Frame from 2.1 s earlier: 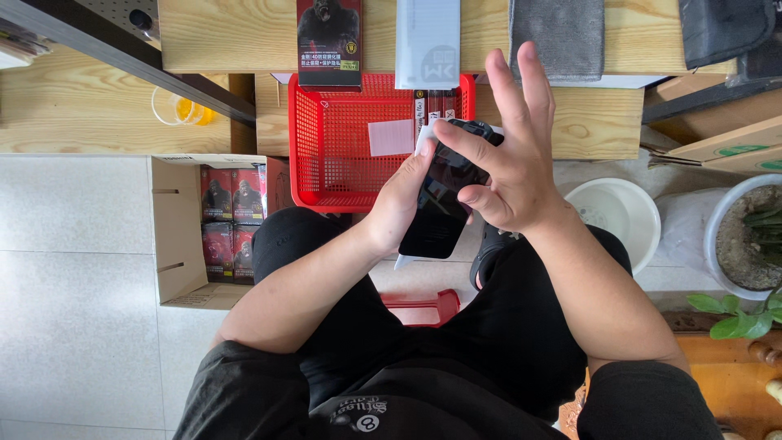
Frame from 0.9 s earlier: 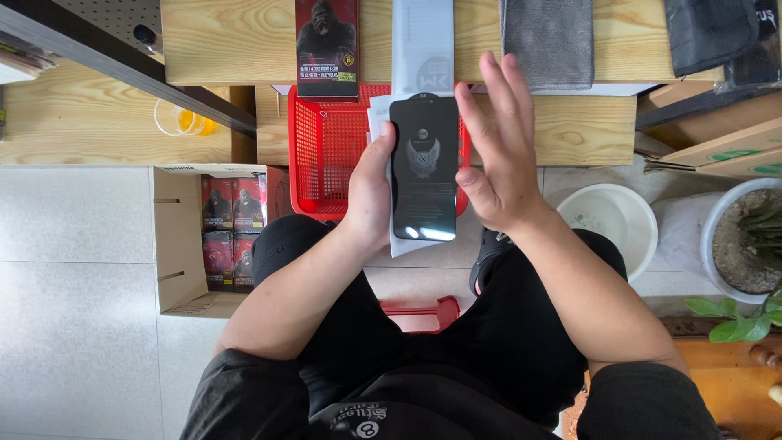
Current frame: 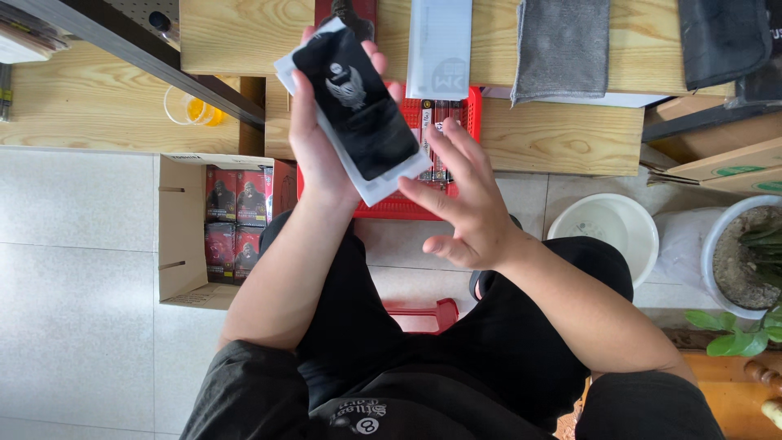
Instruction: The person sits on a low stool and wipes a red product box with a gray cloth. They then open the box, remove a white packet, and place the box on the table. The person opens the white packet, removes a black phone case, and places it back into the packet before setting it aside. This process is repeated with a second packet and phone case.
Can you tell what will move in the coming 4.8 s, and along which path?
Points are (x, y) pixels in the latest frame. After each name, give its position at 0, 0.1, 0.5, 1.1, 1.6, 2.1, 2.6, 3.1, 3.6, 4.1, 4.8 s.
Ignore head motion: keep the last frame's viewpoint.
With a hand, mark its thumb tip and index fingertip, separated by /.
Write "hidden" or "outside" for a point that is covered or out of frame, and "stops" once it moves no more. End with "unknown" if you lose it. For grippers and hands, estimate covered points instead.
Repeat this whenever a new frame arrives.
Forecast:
black screen protector with wing logo: (356, 104) (370, 110) (385, 117) (364, 111) (368, 115) (396, 123) (455, 171) (461, 167) (532, 134) (529, 144) (522, 138)
white paper packet: (349, 119) (361, 124) (372, 131) (363, 127) (367, 130) (382, 137) (429, 175) (449, 139) (411, 131) (433, 154) (436, 160)
left hand: (297, 72)/(316, 33) (318, 79)/(324, 35) (328, 82)/(340, 38) (302, 77)/(328, 36) (306, 78)/(337, 36) (349, 82)/(368, 46) (455, 152)/(459, 92) (480, 177)/(454, 86) (404, 107)/(416, 103) (430, 114)/(428, 136) (443, 130)/(437, 146)
right hand: (431, 247)/(400, 185) (426, 256)/(392, 195) (434, 255)/(402, 196) (451, 231)/(421, 168) (450, 234)/(425, 164) (438, 258)/(400, 197) (477, 202)/(445, 140) (462, 156)/(463, 94) (605, 95)/(504, 92) (599, 120)/(494, 87) (582, 95)/(492, 103)

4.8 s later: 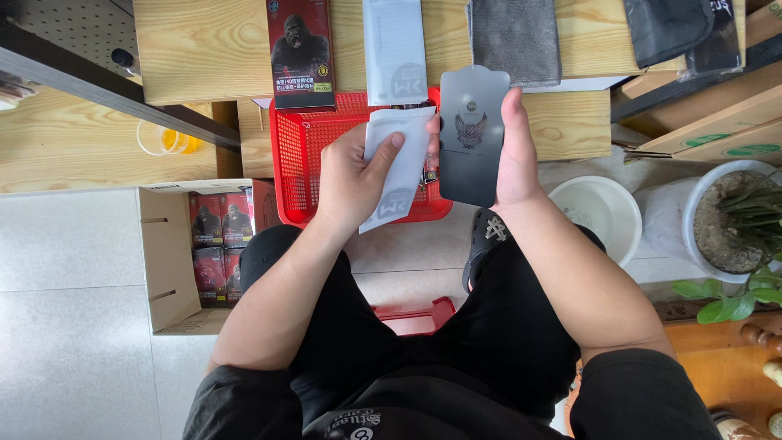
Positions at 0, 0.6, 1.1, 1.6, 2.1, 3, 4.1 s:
black screen protector with wing logo: (472, 136) (483, 135) (481, 136) (507, 105) (492, 106) (422, 130) hidden
white paper packet: (396, 165) (401, 157) (413, 162) (403, 170) (403, 160) (400, 188) (407, 192)
left hand: (398, 135)/(396, 151) (403, 141)/(398, 141) (414, 156)/(411, 152) (408, 146)/(406, 139) (416, 151)/(415, 142) (410, 150)/(411, 149) (384, 113)/(414, 149)
right hand: (519, 89)/(440, 104) (533, 100)/(451, 94) (516, 108)/(468, 70) (574, 76)/(552, 30) (549, 70)/(532, 65) (425, 143)/(428, 95) (421, 156)/(416, 137)

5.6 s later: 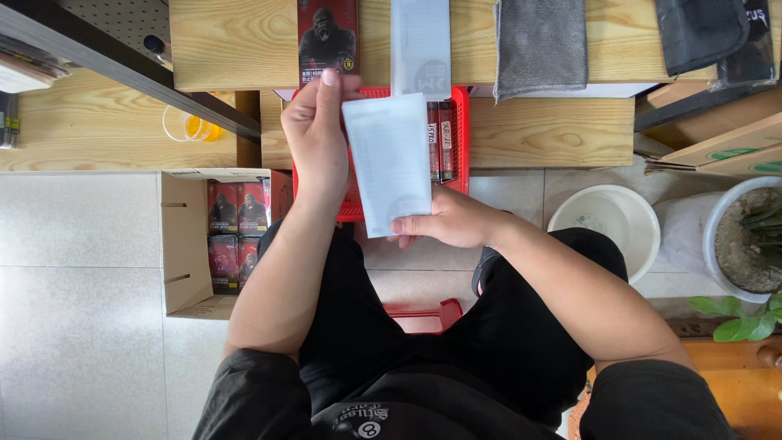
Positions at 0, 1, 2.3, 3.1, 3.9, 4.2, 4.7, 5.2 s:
white paper packet: (390, 165) (452, 166) (327, 28) (327, 27) (323, 43) stops
white paper packet: (422, 46) (422, 46) (415, 45) (442, 83) (389, 170) (387, 175) (379, 171) (456, 244)
black screen protector with wing logo: hidden hidden hidden hidden hidden hidden (386, 76) (481, 162)
left hand: (328, 72)/(362, 86) (458, 144)/(443, 152) (356, 62)/(322, 38) (361, 64)/(323, 32) (346, 133)/(448, 133) (367, 148)/(439, 152) (363, 133)/(434, 146) (453, 211)/(505, 213)
right hand: (394, 229)/(383, 226) (488, 85)/(482, 99) (428, 81)/(454, 75) (461, 116)/(453, 119) (408, 204)/(408, 218) (391, 211)/(395, 209) (432, 189)/(431, 190) (538, 176)/(453, 124)

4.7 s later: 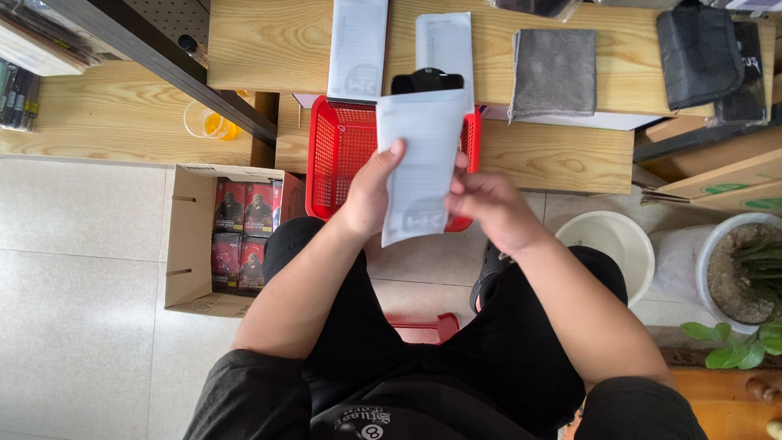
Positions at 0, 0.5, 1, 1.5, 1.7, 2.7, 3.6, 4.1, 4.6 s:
white paper packet: (418, 165) (483, 238) (487, 247) (494, 244) (493, 247) (471, 224) (439, 192) (398, 163) (431, 190)
black screen protector with wing logo: (426, 82) (505, 168) (518, 161) (535, 152) (530, 154) (481, 197) (449, 187) (408, 154) (443, 187)
left hand: (402, 131)/(462, 150) (478, 211)/(523, 219) (478, 229)/(529, 220) (481, 232)/(532, 226) (481, 230)/(533, 219) (451, 169)/(516, 194) (419, 157)/(472, 170) (373, 127)/(426, 119) (416, 154)/(467, 153)
right hand: (451, 194)/(450, 195) (560, 182)/(479, 133) (579, 142)/(515, 115) (599, 123)/(541, 103) (590, 127)/(533, 107) (531, 122)/(487, 129) (485, 191)/(457, 137) (421, 271)/(385, 220) (463, 220)/(434, 162)

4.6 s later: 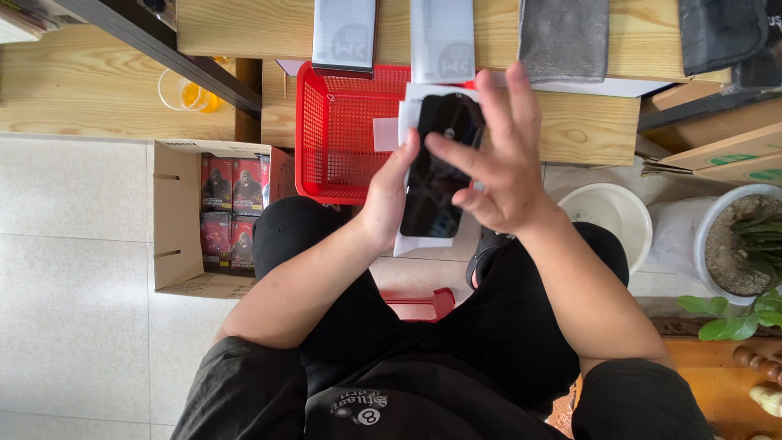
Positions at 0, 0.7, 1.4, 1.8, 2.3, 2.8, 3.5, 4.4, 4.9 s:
white paper packet: (428, 170) (396, 147) (437, 181) (396, 148) (436, 183) (437, 181) (394, 149) (359, 116) (351, 115)
black screen protector with wing logo: (441, 165) (410, 131) (454, 178) (411, 130) (456, 177) (460, 178) (407, 126) (374, 106) (360, 106)
left hand: (412, 129)/(467, 127) (361, 102)/(436, 101) (432, 139)/(484, 157) (365, 102)/(439, 106) (437, 143)/(481, 130) (437, 151)/(481, 165) (369, 102)/(407, 94) (327, 84)/(370, 57) (298, 77)/(379, 65)
right hand: (464, 202)/(431, 138) (412, 260)/(372, 206) (498, 179)/(473, 103) (415, 257)/(377, 203) (474, 196)/(448, 127) (501, 169)/(497, 86) (464, 180)/(444, 105) (433, 245)/(398, 188) (461, 221)/(427, 157)

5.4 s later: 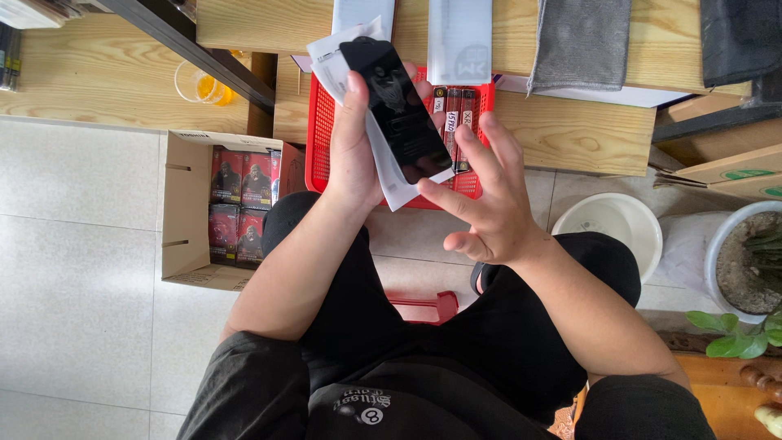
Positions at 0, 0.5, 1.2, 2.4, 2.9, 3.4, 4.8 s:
white paper packet: (378, 120) (425, 150) (462, 137) (432, 129) (446, 133) (443, 147) (453, 160)
black screen protector with wing logo: (396, 111) (453, 155) (475, 167) (536, 148) (538, 144) (537, 145) (560, 115)
left hand: (353, 77)/(395, 64) (445, 139)/(450, 90) (496, 184)/(471, 91) (437, 126)/(436, 104) (450, 134)/(448, 112) (442, 118)/(437, 142) (461, 146)/(472, 137)
right hand: (458, 249)/(418, 188) (481, 228)/(439, 167) (490, 155)/(497, 85) (597, 120)/(536, 77) (604, 105)/(534, 73) (599, 102)/(530, 77) (639, 95)/(612, 64)

